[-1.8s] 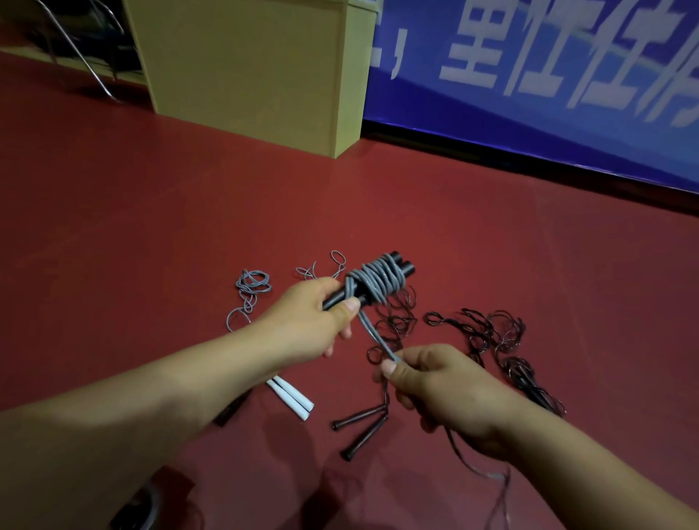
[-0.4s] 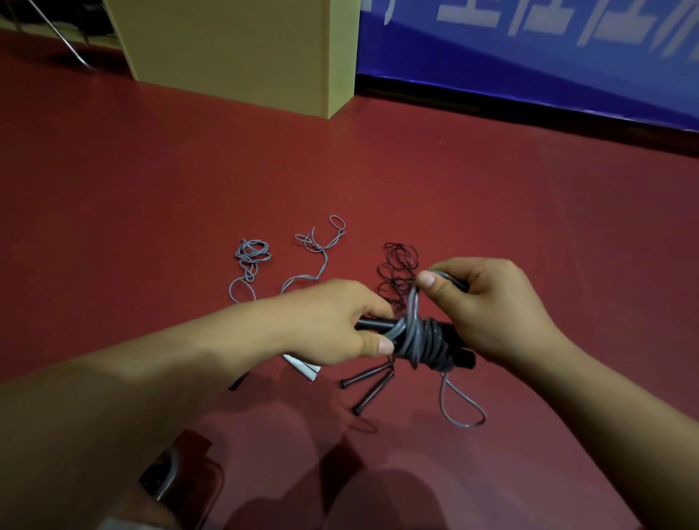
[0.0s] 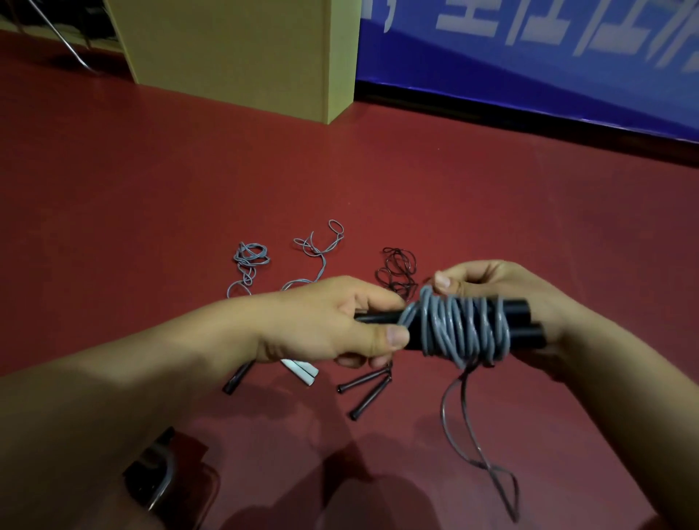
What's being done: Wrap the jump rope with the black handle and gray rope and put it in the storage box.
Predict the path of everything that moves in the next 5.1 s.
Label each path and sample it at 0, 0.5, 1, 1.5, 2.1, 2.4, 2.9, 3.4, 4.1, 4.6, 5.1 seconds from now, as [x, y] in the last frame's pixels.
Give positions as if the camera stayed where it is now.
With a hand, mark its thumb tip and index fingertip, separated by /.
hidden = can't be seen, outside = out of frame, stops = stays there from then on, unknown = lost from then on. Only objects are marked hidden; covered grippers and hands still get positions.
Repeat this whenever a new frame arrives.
gray jump rope with black handles: [459, 328] [423, 244] [386, 244] [376, 283] [418, 357] [431, 367] [457, 296] [416, 260] [379, 305] [420, 348] [438, 351]
left hand: [408, 339]/[402, 351] [397, 285]/[405, 282] [359, 265]/[353, 288] [351, 296]/[336, 305] [381, 353]/[382, 349] [386, 358]/[394, 362] [398, 317]/[408, 318] [374, 277]/[367, 273] [353, 309]/[345, 303] [390, 337]/[397, 329] [394, 334]/[408, 333]
right hand: [429, 289]/[428, 305] [413, 284]/[417, 306] [390, 311]/[414, 336] [405, 293]/[424, 318] [415, 292]/[439, 302] [420, 300]/[441, 304] [431, 321]/[428, 316] [386, 312]/[374, 324] [401, 294]/[404, 316] [417, 285]/[429, 314] [413, 286]/[430, 316]

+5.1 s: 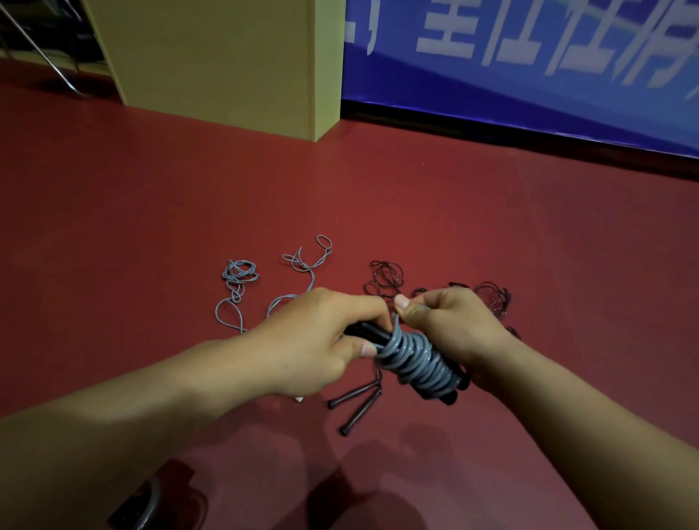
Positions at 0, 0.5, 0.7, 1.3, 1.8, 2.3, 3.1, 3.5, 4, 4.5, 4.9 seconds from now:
gray jump rope with black handles: [415, 362] [415, 313] [414, 312] [336, 304] [334, 308] [339, 317] [357, 322] [336, 344] [342, 352] [339, 357] [331, 368]
left hand: [372, 346]/[384, 345] [362, 302]/[367, 291] [397, 325]/[402, 310] [359, 244]/[370, 291] [389, 279]/[373, 302] [381, 319]/[386, 298] [363, 306]/[392, 300] [377, 284]/[369, 324] [385, 296]/[384, 314] [385, 302]/[391, 316] [384, 313]/[401, 333]
right hand: [391, 299]/[407, 328] [423, 265]/[417, 297] [431, 261]/[425, 290] [374, 258]/[357, 292] [370, 276]/[369, 303] [384, 282]/[395, 293] [388, 286]/[393, 293] [384, 301]/[379, 286] [397, 283]/[383, 265] [394, 291]/[372, 285] [385, 310]/[363, 298]

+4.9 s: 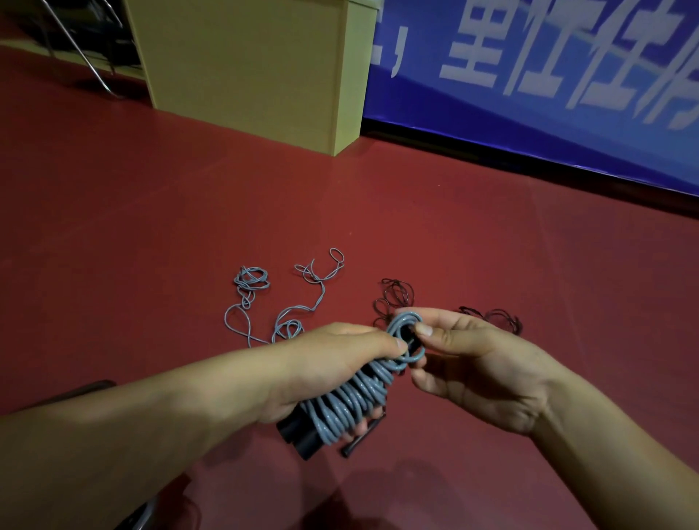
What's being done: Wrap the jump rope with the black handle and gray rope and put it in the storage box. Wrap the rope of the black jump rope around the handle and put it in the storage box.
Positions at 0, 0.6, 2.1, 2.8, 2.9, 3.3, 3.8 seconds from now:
gray jump rope with black handles: [352, 391] [354, 398] outside outside hidden hidden hidden
left hand: [409, 339]/[425, 360] [421, 356]/[378, 378] outside outside [18, 518]/outside [252, 315]/[243, 343] [444, 338]/[413, 358]
right hand: [411, 336]/[387, 321] [410, 294]/[399, 338] [24, 426]/[0, 441] [51, 474]/[48, 498] [71, 432]/[62, 452] [285, 320]/[292, 342] [473, 357]/[488, 377]

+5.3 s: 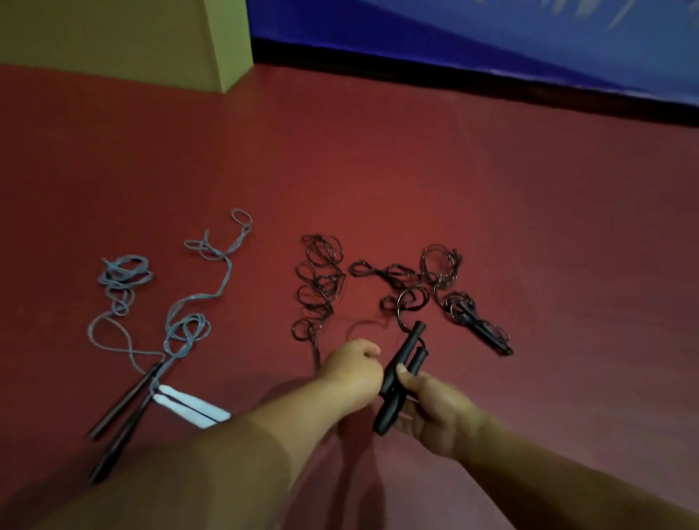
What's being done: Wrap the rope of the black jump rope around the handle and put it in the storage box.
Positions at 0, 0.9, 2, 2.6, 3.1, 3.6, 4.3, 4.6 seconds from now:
black jump rope with thick handles: [400, 374] [282, 337] [109, 245] [55, 253] outside outside [75, 456] [98, 473]
left hand: [370, 361]/[384, 354] [180, 316]/[241, 301] [75, 221]/[185, 280] [105, 243]/[166, 262] [16, 267]/[47, 279] [39, 335]/[48, 346] [66, 489]/[60, 513] [84, 508]/outside
right hand: [394, 368]/[385, 374] [193, 346]/[192, 410] [159, 220]/[132, 283] [68, 299]/[36, 338] [74, 353]/[70, 442] [172, 406]/[269, 444] [235, 335]/[303, 359] [248, 313]/[292, 351]

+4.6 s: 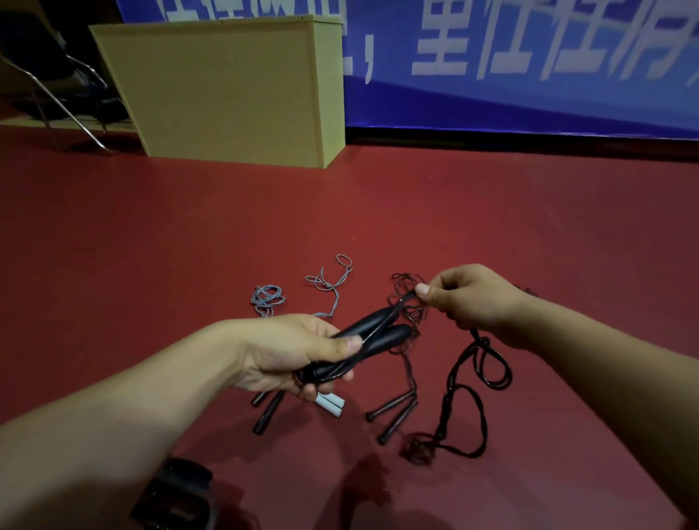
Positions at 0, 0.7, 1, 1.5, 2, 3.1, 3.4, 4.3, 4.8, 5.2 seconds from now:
black jump rope with thick handles: [358, 343] [390, 323] [358, 295] [348, 295] [332, 299] [432, 364] [412, 314] [360, 296] [349, 301] [404, 347]
left hand: [366, 345]/[354, 368] [397, 357]/[403, 353] [365, 312]/[371, 313] [353, 309]/[353, 318] [331, 314]/[329, 312] [419, 389]/[421, 382] [405, 337]/[407, 334] [363, 312]/[361, 310] [349, 318]/[348, 317] [389, 362]/[378, 359]
right hand: [413, 286]/[434, 306] [417, 315]/[419, 324] [392, 316]/[403, 341] [398, 308]/[392, 339] [389, 336]/[394, 351] [417, 322]/[449, 335] [420, 328]/[435, 329] [385, 337]/[379, 349] [384, 327]/[400, 350] [408, 303]/[422, 333]

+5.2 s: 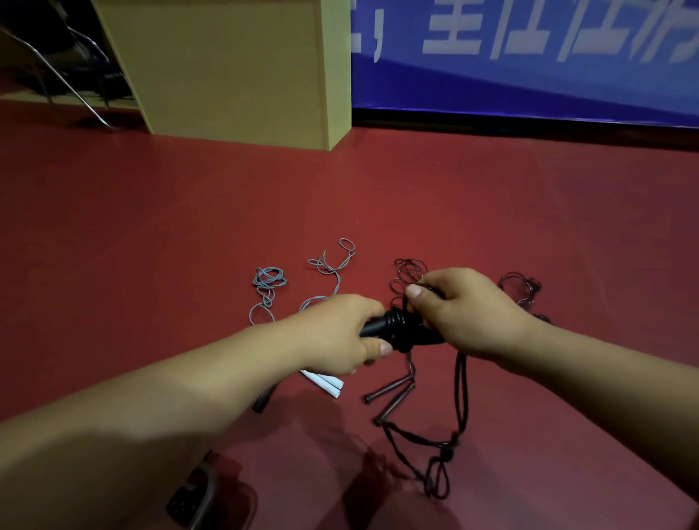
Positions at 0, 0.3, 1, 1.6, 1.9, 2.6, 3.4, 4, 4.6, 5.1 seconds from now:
black jump rope with thick handles: [402, 329] [408, 331] [423, 360] [415, 341] [389, 286] [359, 277] [377, 311] [425, 345] [418, 291] [386, 258]
left hand: [386, 344]/[375, 340] [393, 346]/[382, 341] [407, 376]/[403, 374] [396, 361]/[398, 360] [382, 305]/[384, 310] [352, 291]/[352, 298] [363, 331]/[347, 328] [402, 363]/[389, 352] [397, 310]/[401, 288] [374, 276]/[363, 269]
right hand: [408, 284]/[421, 315] [412, 280]/[436, 310] [408, 303]/[412, 292] [407, 319]/[419, 316] [402, 295]/[414, 320] [389, 312]/[395, 328] [408, 289]/[418, 308] [419, 296]/[441, 298] [423, 277]/[435, 291] [411, 289]/[406, 292]

